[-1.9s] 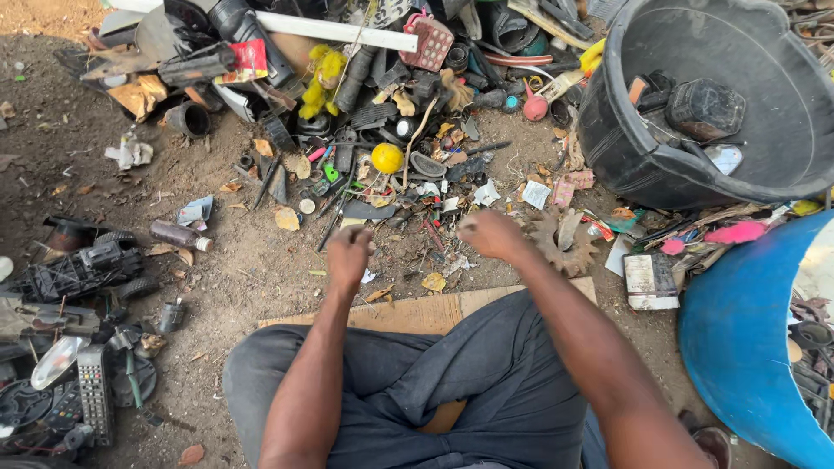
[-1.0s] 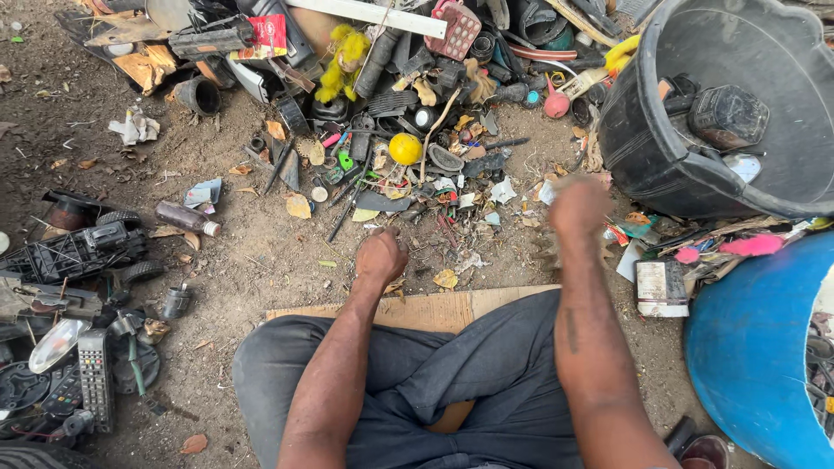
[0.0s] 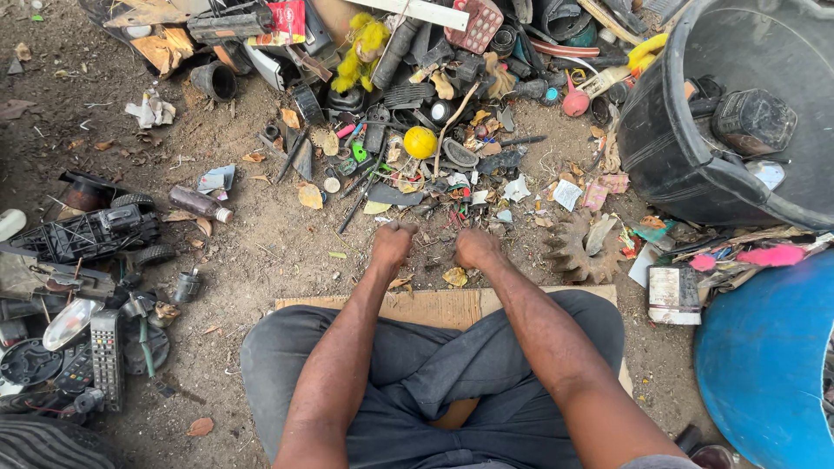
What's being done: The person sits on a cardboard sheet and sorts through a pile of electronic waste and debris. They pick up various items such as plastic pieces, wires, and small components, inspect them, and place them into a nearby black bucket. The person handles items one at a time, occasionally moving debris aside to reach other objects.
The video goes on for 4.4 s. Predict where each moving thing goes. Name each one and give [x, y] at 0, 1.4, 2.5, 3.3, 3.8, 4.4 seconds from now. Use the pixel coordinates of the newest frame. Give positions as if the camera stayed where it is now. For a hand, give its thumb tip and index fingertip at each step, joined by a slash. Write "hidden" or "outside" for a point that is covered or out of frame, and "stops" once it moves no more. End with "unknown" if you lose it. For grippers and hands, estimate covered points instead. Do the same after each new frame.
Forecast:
bunch of small dark scraps: hidden [387, 234] [400, 238] [397, 231] [420, 241] outside
left hand: [416, 227]/[417, 233] [380, 198]/[396, 217] [394, 223]/[398, 222] [386, 204]/[397, 213] [414, 221]/[413, 224] [348, 206]/[358, 206]
right hand: [470, 256]/[470, 256] [473, 192]/[471, 187] [459, 200]/[465, 204] [442, 198]/[442, 195] [434, 224]/[417, 225] [786, 270]/[747, 226]

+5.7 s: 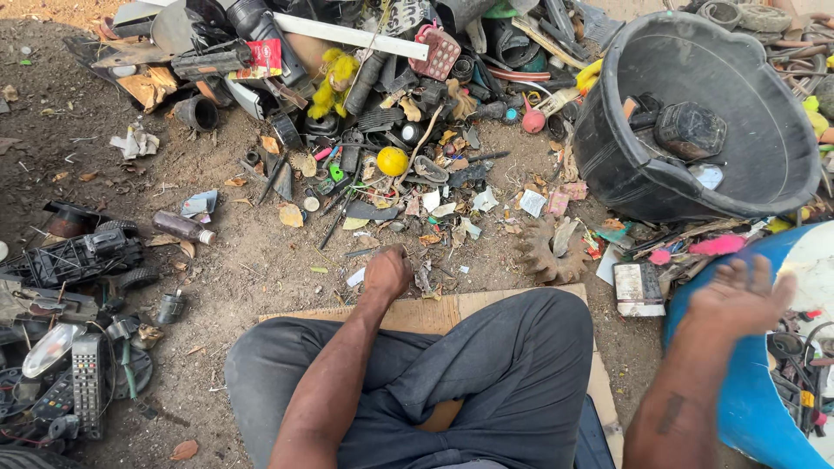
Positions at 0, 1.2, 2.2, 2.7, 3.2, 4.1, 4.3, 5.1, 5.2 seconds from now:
bunch of dark plastic bits and wire: hidden hidden [406, 260] [395, 255] [391, 245] [391, 239] [379, 238] [410, 250] [418, 245]
left hand: [407, 259]/[401, 256] [379, 249]/[368, 238] [402, 232]/[407, 242] [395, 227]/[397, 233] [393, 225]/[394, 225] [392, 231]/[390, 232] [381, 230]/[379, 229] [417, 249]/[412, 251] [425, 252]/[422, 256]
right hand: [764, 265]/[742, 247] [458, 235]/[456, 223] [438, 233]/[439, 226] [423, 237]/[430, 234] [445, 233]/[433, 229] [430, 230]/[440, 226] [432, 229]/[441, 223] [583, 279]/[572, 263] [478, 260]/[468, 255]

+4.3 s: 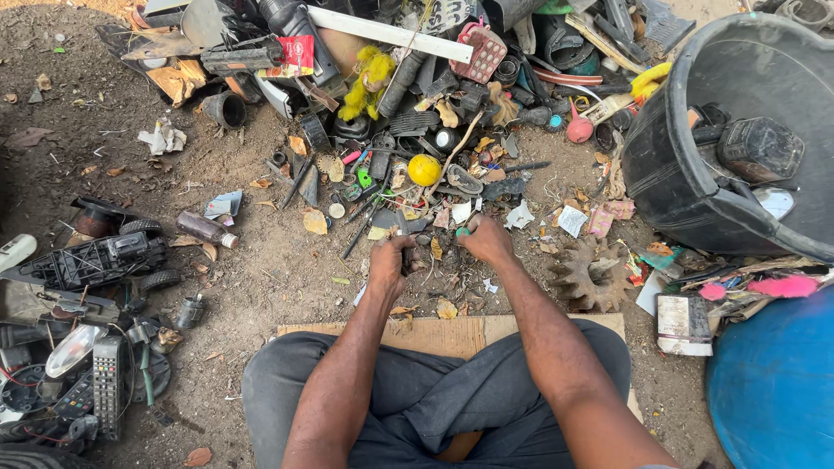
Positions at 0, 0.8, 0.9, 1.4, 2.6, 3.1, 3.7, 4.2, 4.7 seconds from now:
bunch of dark plastic bits and wire: [407, 248] [439, 265] [447, 261] [546, 286] hidden hidden hidden hidden hidden
grey flat plastic piece: [503, 189] [503, 189] [503, 189] [503, 189] [503, 189] [503, 189] [470, 187] [357, 256] hidden
left hand: [410, 240]/[407, 239] [446, 264]/[441, 266] [455, 269]/[450, 271] [429, 283]/[414, 257] [402, 269]/[392, 262] [408, 271]/[401, 263] [401, 257]/[405, 258] [329, 237]/[356, 228] [349, 257]/[342, 248]
right hand: [461, 240]/[471, 235] [625, 315]/[613, 296] [510, 281]/[499, 274] [571, 272]/[559, 273] [539, 202]/[538, 189] [510, 185]/[517, 184] [463, 187]/[463, 175] [495, 225]/[502, 214] [685, 263]/[689, 266]

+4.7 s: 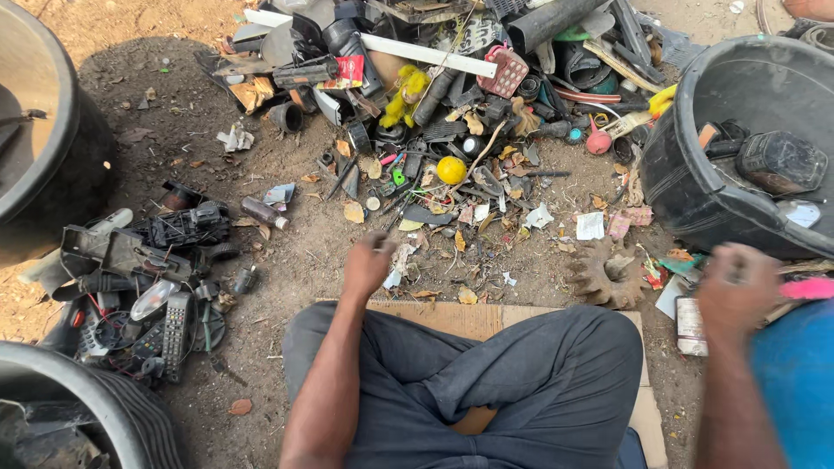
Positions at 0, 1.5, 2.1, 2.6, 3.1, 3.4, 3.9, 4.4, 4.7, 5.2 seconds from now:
yellow smiley ball: [451, 171] [451, 171] [451, 171] [451, 171] [451, 171] [451, 171] [451, 171] [451, 171] [465, 165] [573, 205]
black square plastic housing: hidden [391, 123] [391, 123] [391, 123] [399, 129] [461, 194] [561, 206] [666, 264] [744, 309] outside
dark pointed plastic shard: [351, 181] [350, 174] [403, 196] hidden hidden hidden hidden hidden hidden hidden
left hand: [392, 241]/[386, 235] [351, 183]/[341, 174] [395, 206]/[396, 200] [366, 200]/[360, 192] [406, 151]/[405, 149] [432, 212]/[434, 212] [414, 236]/[413, 233] [431, 218]/[424, 212] [426, 231]/[417, 225] [441, 227]/[432, 219]
right hand: [720, 258]/[724, 260] [458, 269]/[459, 249] [452, 262]/[452, 242] [449, 279]/[447, 255] [453, 278]/[451, 258] [453, 249]/[484, 199] [532, 226]/[561, 194] [652, 282]/[678, 255] [467, 189]/[463, 155] [580, 201]/[573, 186]

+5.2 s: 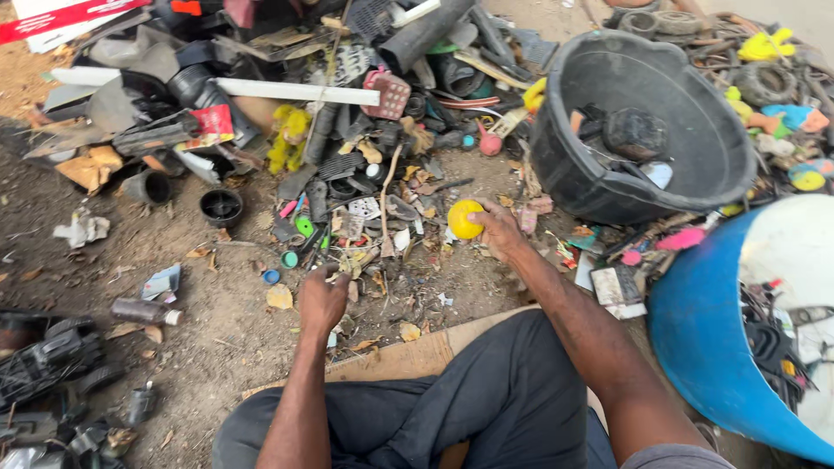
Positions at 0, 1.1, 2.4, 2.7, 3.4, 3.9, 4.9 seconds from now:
yellow smiley ball: [467, 219] [567, 274] [577, 248] [512, 145] [484, 112] [366, 306] [374, 306]
brown toy figure: [416, 135] [416, 135] [416, 135] [416, 135] [416, 135] [416, 135] [333, 295]
left hand: [345, 273]/[335, 266] [319, 297]/[305, 291] [332, 296]/[323, 285] [332, 293]/[322, 285] [334, 291]/[324, 283] [364, 287]/[363, 282] [308, 274]/[302, 271]
right hand: [472, 213]/[463, 198] [451, 227]/[454, 211] [582, 247]/[575, 228] [541, 117]/[514, 118] [500, 87]/[485, 90] [376, 238]/[380, 234] [323, 263]/[317, 241]

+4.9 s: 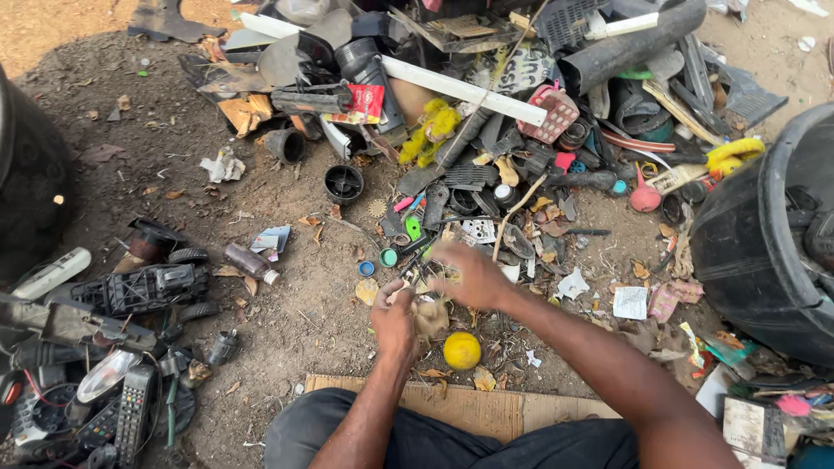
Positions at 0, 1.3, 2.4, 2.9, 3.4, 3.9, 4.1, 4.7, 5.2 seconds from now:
yellow smiley ball: [461, 350] [461, 350] [461, 350] [462, 335] [453, 338] [460, 329] [464, 326] [494, 328] [487, 323]
yellow plush toy: [430, 130] [404, 268] [556, 385] hidden hidden hidden hidden hidden hidden
tan rounded rubber piece: [410, 99] [405, 86] [625, 448] hidden hidden hidden hidden hidden hidden
grey ribbed tube: [463, 138] [463, 138] [463, 138] [463, 138] [482, 283] [637, 335] outside outside outside
curved brown strip: hidden hidden hidden hidden hidden hidden [461, 121] [647, 251] [641, 212]
brown toy figure: [430, 317] hidden outside hidden hidden hidden hidden hidden hidden
left hand: [410, 284]/[403, 277] [409, 269]/[399, 256] [514, 403]/[513, 343] [464, 324]/[452, 303] [427, 300]/[419, 289] [461, 346]/[467, 309] [476, 346]/[461, 299] [501, 352]/[492, 305] [496, 345]/[478, 300]
right hand: [431, 281]/[430, 253] [414, 113]/[427, 74] [572, 419]/[581, 370] outside [499, 295]/[496, 272] [671, 311]/[667, 300] outside/[833, 292] [502, 315]/[509, 289] [606, 272]/[610, 273]

